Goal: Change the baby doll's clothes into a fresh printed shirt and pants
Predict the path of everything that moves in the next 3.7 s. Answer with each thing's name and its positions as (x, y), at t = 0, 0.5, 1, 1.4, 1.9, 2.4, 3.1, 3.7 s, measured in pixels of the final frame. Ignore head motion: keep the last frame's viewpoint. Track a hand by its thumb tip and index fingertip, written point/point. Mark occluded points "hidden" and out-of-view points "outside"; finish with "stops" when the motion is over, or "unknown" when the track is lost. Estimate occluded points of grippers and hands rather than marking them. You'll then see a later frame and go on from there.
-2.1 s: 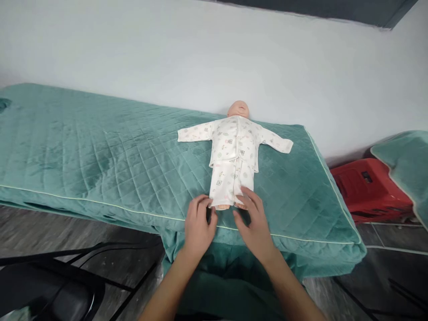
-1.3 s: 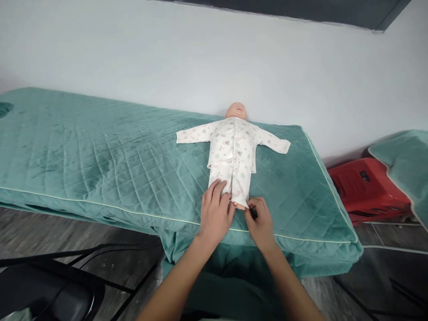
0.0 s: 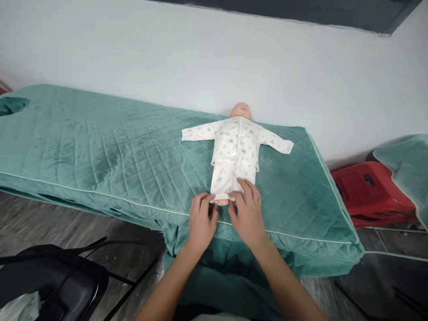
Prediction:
left hand: (214, 205)/(215, 196) (213, 202)/(215, 200) (213, 204)/(214, 202) (214, 205)/(214, 203) (214, 213)/(216, 212) (217, 216)/(221, 209) (230, 216)/(233, 207) (192, 251)/(202, 244)
right hand: (233, 201)/(229, 196) (236, 203)/(231, 202) (236, 205)/(231, 203) (236, 205)/(231, 201) (235, 212)/(229, 207) (236, 217)/(233, 209) (237, 218)/(236, 205) (260, 239)/(260, 228)

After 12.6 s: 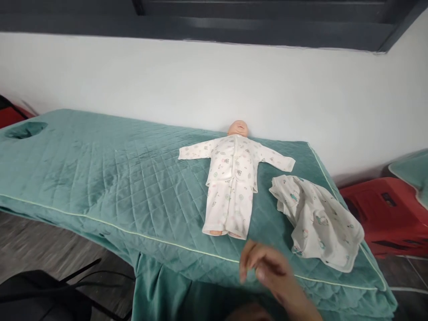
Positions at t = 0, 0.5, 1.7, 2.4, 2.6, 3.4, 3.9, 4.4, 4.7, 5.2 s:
left hand: (269, 296)/(258, 282) (227, 135)/(230, 132) (232, 140)/(237, 139) (235, 144)/(237, 144) (236, 145)/(237, 144) (233, 144)/(239, 144) (233, 152)/(237, 153) (232, 160)/(237, 159) stops
right hand: (256, 270)/(250, 272) (237, 139)/(238, 132) (234, 145)/(236, 138) (236, 152)/(236, 146) (236, 153)/(235, 146) (236, 153)/(238, 146) (238, 152)/(240, 146) (236, 160)/(240, 147) stops

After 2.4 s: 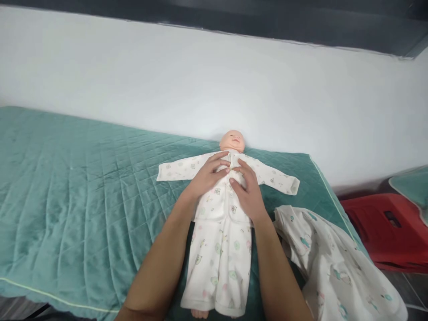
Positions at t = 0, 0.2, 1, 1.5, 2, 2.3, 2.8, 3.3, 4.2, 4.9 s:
left hand: (231, 169)/(234, 168) (232, 170)/(234, 167) (229, 168)/(236, 167) (229, 180)/(234, 180) (227, 191)/(234, 189) (228, 193)/(234, 189) (231, 193)/(233, 189) (232, 192)/(232, 189) (229, 192)/(231, 190) (230, 193)/(229, 192)
right hand: (232, 180)/(232, 171) (232, 180)/(231, 171) (233, 181)/(235, 170) (235, 181)/(238, 171) (233, 192)/(238, 172) stops

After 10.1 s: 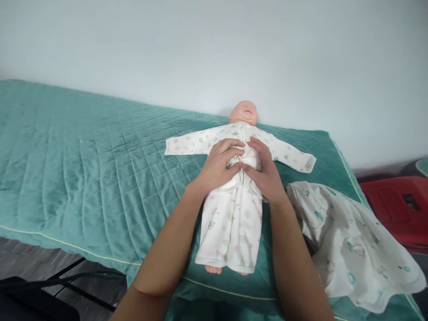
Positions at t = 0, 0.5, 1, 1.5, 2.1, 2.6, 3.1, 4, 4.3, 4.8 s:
left hand: (239, 162)/(245, 158) (236, 157)/(240, 150) (230, 152)/(229, 152) (226, 146)/(223, 149) (216, 142)/(210, 137) (206, 148)/(207, 139) (187, 146)/(194, 143) (198, 140)/(208, 129) (195, 139)/(203, 130) (197, 137)/(198, 128)
right hand: (242, 165)/(248, 145) (244, 166)/(249, 160) (247, 161)/(251, 162) (249, 157)/(253, 160) (259, 153)/(263, 146) (263, 153)/(267, 149) (283, 158)/(281, 150) (273, 138)/(265, 136) (281, 140)/(271, 137) (212, 139)/(208, 136)

